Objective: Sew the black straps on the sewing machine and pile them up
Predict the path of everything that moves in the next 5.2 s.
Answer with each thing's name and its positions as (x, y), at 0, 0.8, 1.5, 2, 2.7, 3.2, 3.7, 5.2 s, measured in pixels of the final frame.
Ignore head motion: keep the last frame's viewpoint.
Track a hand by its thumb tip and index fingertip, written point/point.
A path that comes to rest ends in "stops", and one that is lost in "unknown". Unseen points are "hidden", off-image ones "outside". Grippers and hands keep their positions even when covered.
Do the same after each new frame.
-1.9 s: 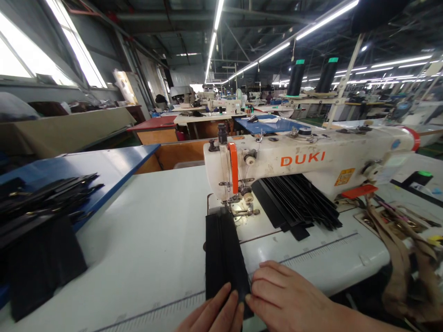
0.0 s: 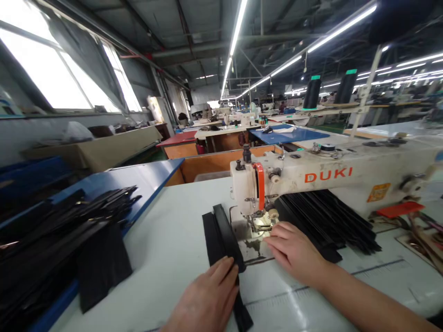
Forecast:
black zipper panel: (225, 258) (175, 309) (214, 274) (214, 272) (241, 288) (244, 286) (244, 288) (242, 283)
black fabric strap: hidden hidden hidden hidden (285, 217) (283, 213) (292, 217) outside
left hand: (230, 284)/(241, 268) (207, 258)/(210, 247) (214, 211)/(214, 209) (210, 212)/(210, 210) (238, 277)/(245, 253) (240, 262)/(243, 244) (240, 260)/(242, 244) (297, 232)/(299, 222)
right hand: (268, 243)/(264, 249) (269, 249)/(264, 255) outside/(219, 307) (225, 323)/(220, 307) (289, 239)/(289, 227) (283, 238)/(286, 231) (292, 221)/(294, 218) outside

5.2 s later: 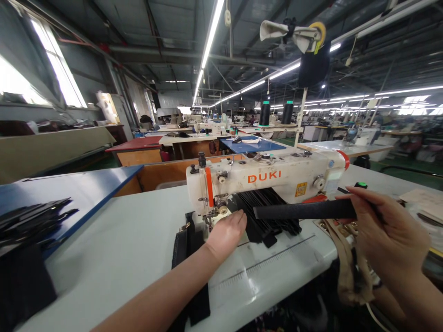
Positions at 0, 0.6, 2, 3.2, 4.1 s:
black zipper panel: (187, 263) (187, 263) (180, 280) (186, 283) (189, 275)
black fabric strap: (315, 210) (259, 287) (194, 282) (198, 291) (196, 284)
left hand: (247, 227)/(249, 219) (255, 319)/(254, 272) (185, 264)/(199, 248) (182, 273)/(201, 252) (191, 267)/(205, 245)
right hand: (353, 197)/(345, 189) (247, 253)/(238, 257) outside/(199, 290) (190, 314)/(193, 288) (197, 297)/(198, 281)

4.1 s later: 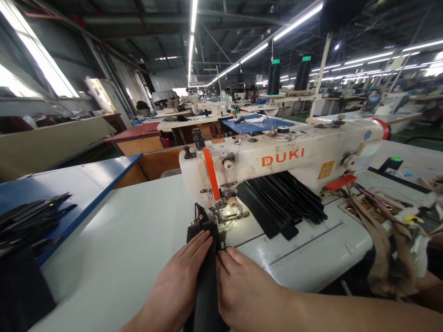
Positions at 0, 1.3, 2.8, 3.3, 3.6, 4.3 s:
black zipper panel: (197, 281) (203, 256) (205, 274) (207, 276) (208, 274) (216, 265)
black fabric strap: (208, 286) (213, 262) (213, 278) (214, 279) (215, 277) (225, 268)
left hand: (200, 266)/(215, 240) (200, 265)/(215, 231) (197, 252)/(216, 236) (207, 252)/(218, 238) (206, 253)/(216, 237) (217, 246)/(223, 233)
right hand: (210, 301)/(210, 281) (213, 287)/(211, 265) (219, 281)/(217, 263) (216, 266)/(218, 267) (217, 268)/(220, 269) (227, 259)/(228, 259)

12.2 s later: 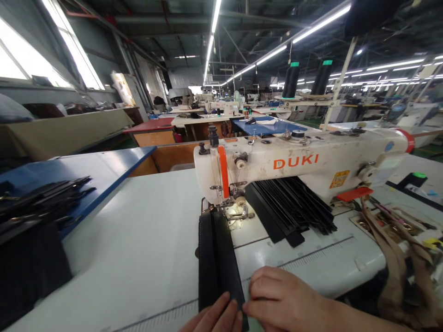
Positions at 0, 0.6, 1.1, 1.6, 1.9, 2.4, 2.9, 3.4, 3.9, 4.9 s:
black zipper panel: (211, 267) (209, 253) (208, 244) (209, 221) (209, 213) (193, 218) (178, 260) hidden hidden hidden
black fabric strap: (228, 266) (224, 253) (222, 245) (220, 223) (219, 216) (205, 217) (193, 258) hidden hidden hidden
black zipper panel: (35, 269) (35, 269) (35, 269) (35, 269) (35, 269) (35, 269) (35, 269) (35, 269) (28, 268) (191, 260)

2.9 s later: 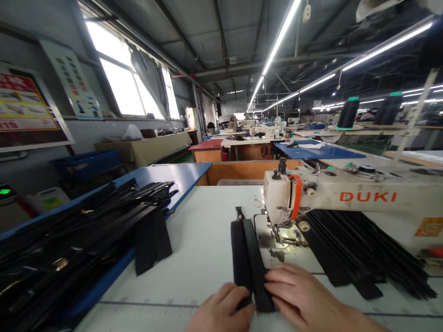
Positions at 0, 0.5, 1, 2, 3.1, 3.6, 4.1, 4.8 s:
black zipper panel: (152, 240) (152, 240) (153, 234) (251, 265) (256, 273) (259, 276) (254, 277) (246, 278)
black fabric strap: hidden hidden hidden (328, 248) hidden outside (287, 317) (263, 281)
left hand: (248, 313)/(254, 304) (204, 252)/(211, 226) (165, 253)/(169, 242) (243, 216)/(243, 222) (256, 276)/(261, 251) (257, 282)/(263, 255) unknown
right hand: (277, 294)/(263, 293) (279, 284)/(265, 278) (281, 285)/(268, 285) (254, 303)/(255, 300) unknown

